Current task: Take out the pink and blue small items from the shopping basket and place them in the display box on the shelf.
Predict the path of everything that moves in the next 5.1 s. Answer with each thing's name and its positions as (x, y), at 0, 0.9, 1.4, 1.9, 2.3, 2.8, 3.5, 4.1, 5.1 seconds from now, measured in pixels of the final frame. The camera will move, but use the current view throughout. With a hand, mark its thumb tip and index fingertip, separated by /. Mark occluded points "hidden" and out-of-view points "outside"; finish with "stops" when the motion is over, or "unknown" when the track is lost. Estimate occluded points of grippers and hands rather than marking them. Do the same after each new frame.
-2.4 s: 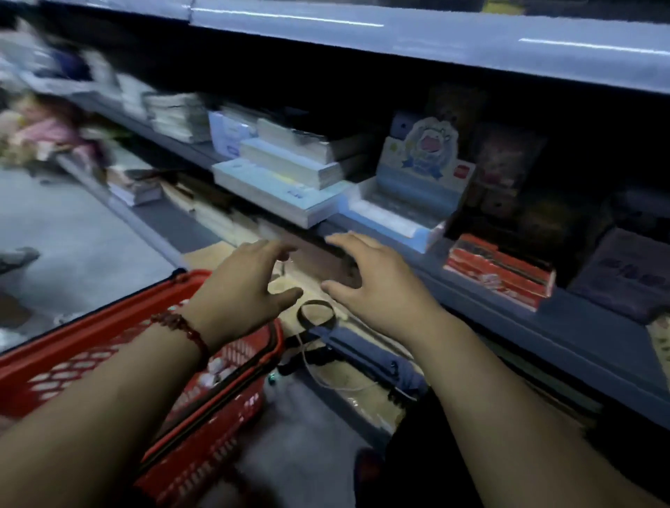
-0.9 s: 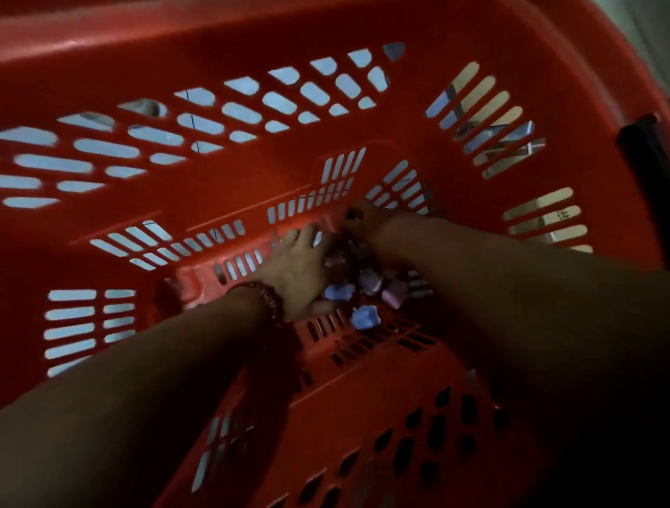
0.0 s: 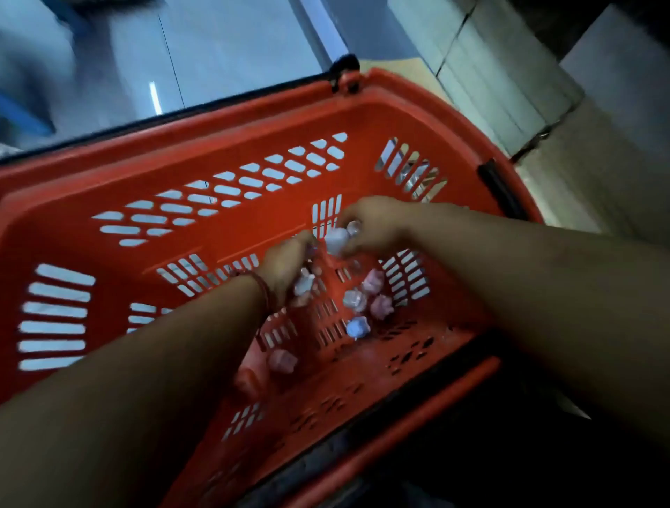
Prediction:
pink cow figurine: (283, 361) (283, 361) (283, 361) (269, 370) (287, 289) (597, 238) hidden hidden hidden
gray cow figurine: (337, 241) (249, 267) (254, 273) (243, 261) (249, 244) hidden hidden hidden hidden
blue cow figurine: hidden hidden (227, 283) (217, 279) (219, 256) hidden hidden hidden hidden
gray cow figurine: hidden (265, 286) (249, 290) (239, 284) (239, 267) hidden hidden hidden hidden
gray cow figurine: (304, 283) (237, 293) (231, 305) (217, 304) (220, 284) hidden hidden hidden hidden
left hand: (316, 239)/(320, 263) (262, 246)/(263, 267) (247, 263)/(262, 270) (239, 251)/(244, 261) (241, 229)/(257, 244) unknown
right hand: (337, 255)/(338, 239) (284, 262)/(282, 259) (280, 341)/(285, 326) (262, 368)/(267, 360) (288, 297)/(279, 284) (568, 313)/(560, 197) unknown

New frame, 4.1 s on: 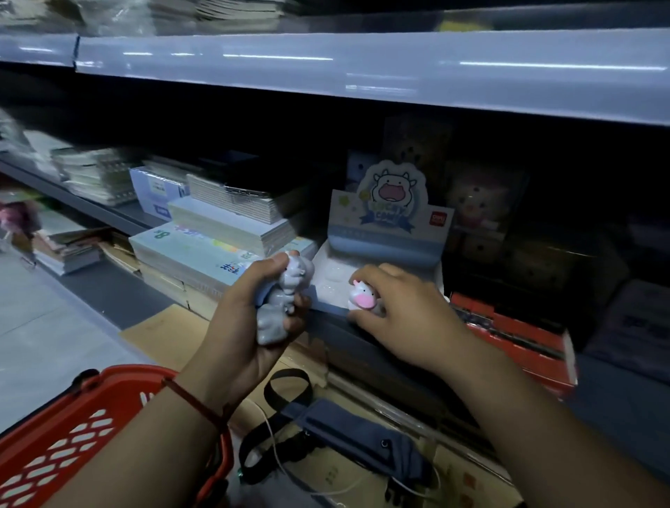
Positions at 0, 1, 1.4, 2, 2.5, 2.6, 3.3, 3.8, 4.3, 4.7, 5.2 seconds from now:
pink cow figurine: (363, 296) (345, 264) (339, 272) hidden hidden hidden (321, 270) (321, 270) (321, 270) (321, 270) (337, 259)
gray cow figurine: (296, 271) (298, 284) (297, 286) (299, 296) (306, 291) (305, 292) (353, 246) (347, 251) (344, 254) stops
blue cow figurine: hidden hidden hidden (254, 293) (253, 293) (250, 291) (271, 289) (273, 292) stops
gray cow figurine: (282, 302) (282, 309) (282, 311) (280, 322) (280, 320) (278, 318) (294, 316) (295, 321) hidden hidden hidden
gray cow figurine: (271, 326) (273, 331) (270, 335) (272, 346) (272, 346) (269, 343) (281, 344) (282, 350) stops
left hand: (289, 257)/(295, 263) (294, 270)/(297, 280) (295, 273)/(296, 286) (294, 279)/(321, 287) (301, 285)/(309, 295) (297, 284)/(305, 288) (318, 288)/(314, 304) (315, 287)/(310, 309) (311, 292)/(300, 312) (313, 292)/(312, 304) (312, 292)/(318, 294)
right hand: (347, 308)/(349, 278) (345, 272)/(338, 251) (342, 270)/(338, 261) (292, 300)/(292, 285) (296, 303)/(305, 287) (298, 299)/(305, 283) (364, 251)/(354, 235) (359, 252)/(346, 236) (311, 268)/(300, 261) (363, 269)/(339, 256) (343, 268)/(348, 250)

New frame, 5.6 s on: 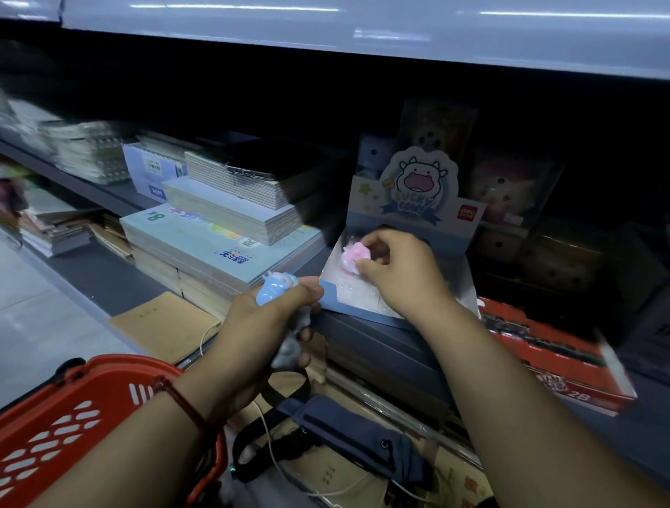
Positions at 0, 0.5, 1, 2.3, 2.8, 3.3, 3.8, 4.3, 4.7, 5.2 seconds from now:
blue cow figurine: (276, 288) (275, 288) (274, 289) (273, 292) (284, 298) (381, 256) (345, 284) (345, 278) (342, 283) hidden
gray cow figurine: (286, 353) (285, 353) (284, 354) (283, 356) (290, 365) (293, 367) (299, 367) (289, 349) (290, 350) (284, 348)
left hand: (320, 286)/(326, 293) (320, 286)/(323, 297) (320, 288)/(322, 302) (318, 288)/(318, 302) (310, 318)/(311, 319) (324, 307)/(322, 273) (329, 304)/(337, 285) (289, 267)/(330, 285) (297, 271)/(328, 287) (265, 247)/(315, 263)
right hand: (363, 260)/(360, 246) (367, 268)/(359, 250) (371, 271)/(342, 247) (368, 267)/(354, 261) (286, 302)/(284, 282) (384, 250)/(386, 247) (350, 264)/(353, 275) (344, 260)/(348, 266) (336, 280)/(348, 276) (301, 296)/(295, 285)

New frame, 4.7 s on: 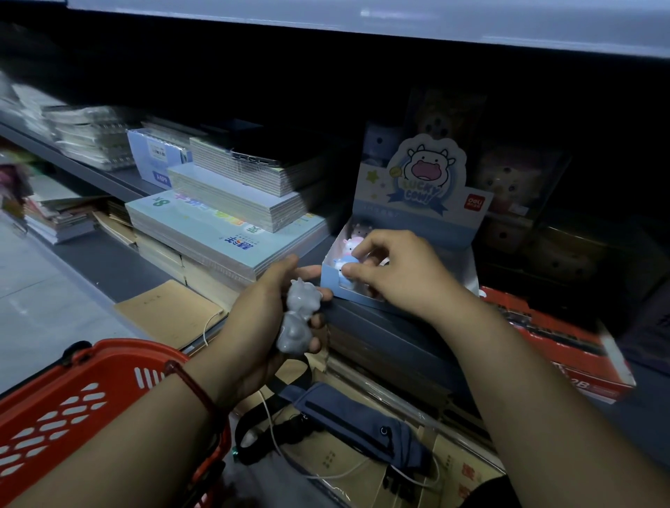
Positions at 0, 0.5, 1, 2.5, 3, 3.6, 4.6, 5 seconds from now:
gray cow figurine: (304, 299) (299, 293) (306, 273) (390, 237) (392, 241) stops
gray cow figurine: (294, 334) (288, 332) (282, 325) hidden hidden (314, 301) (347, 248) (423, 243)
left hand: (301, 257)/(332, 274) (271, 232)/(320, 249) (299, 247)/(334, 259) (338, 294)/(350, 269) (335, 283)/(348, 264) (266, 220)/(316, 229) (341, 273)/(338, 235) (331, 290)/(345, 257)
right hand: (340, 267)/(352, 264) (306, 281)/(299, 270) (297, 280)/(319, 260) (383, 237)/(388, 223) (409, 246)/(399, 225) (311, 317)/(305, 286) (353, 255)/(360, 224) (409, 240)/(418, 232)

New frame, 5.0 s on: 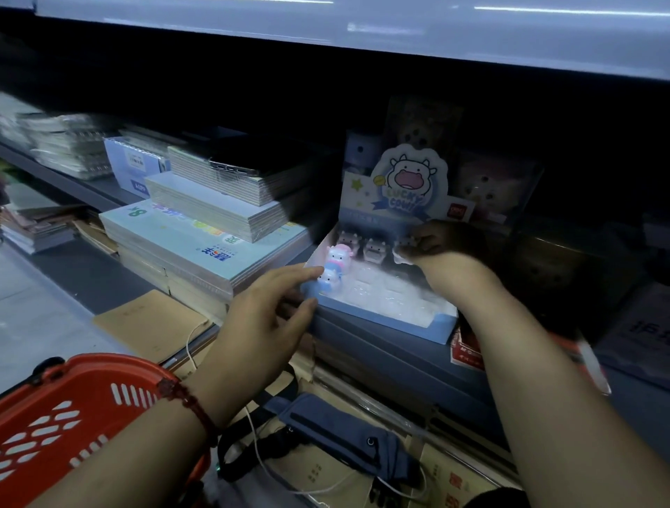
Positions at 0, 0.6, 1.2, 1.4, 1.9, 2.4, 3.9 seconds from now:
left hand: (310, 301)/(324, 267) (306, 299)/(324, 271) (306, 299)/(324, 267) (310, 302)/(318, 262) (164, 381)/(151, 313) outside outside
right hand: (390, 249)/(399, 240) (397, 250)/(409, 243) (407, 259)/(408, 246) (409, 263)/(407, 238) (193, 346)/(183, 276) outside/(15, 472) outside

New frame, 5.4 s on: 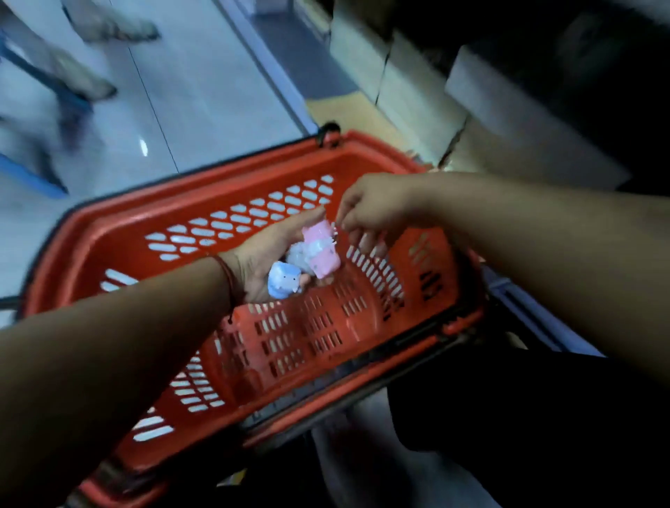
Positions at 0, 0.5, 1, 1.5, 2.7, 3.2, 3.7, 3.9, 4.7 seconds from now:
pink cow figurine: (325, 260) outside outside hidden outside outside hidden hidden hidden
pink cow figurine: (318, 235) outside outside outside outside hidden hidden outside hidden
gray cow figurine: (300, 257) (404, 238) (613, 201) outside outside outside outside outside outside
blue cow figurine: (284, 280) (552, 165) outside outside outside outside outside outside outside
left hand: (324, 212)/(335, 245) outside unknown
right hand: (346, 227)/(341, 234) outside unknown

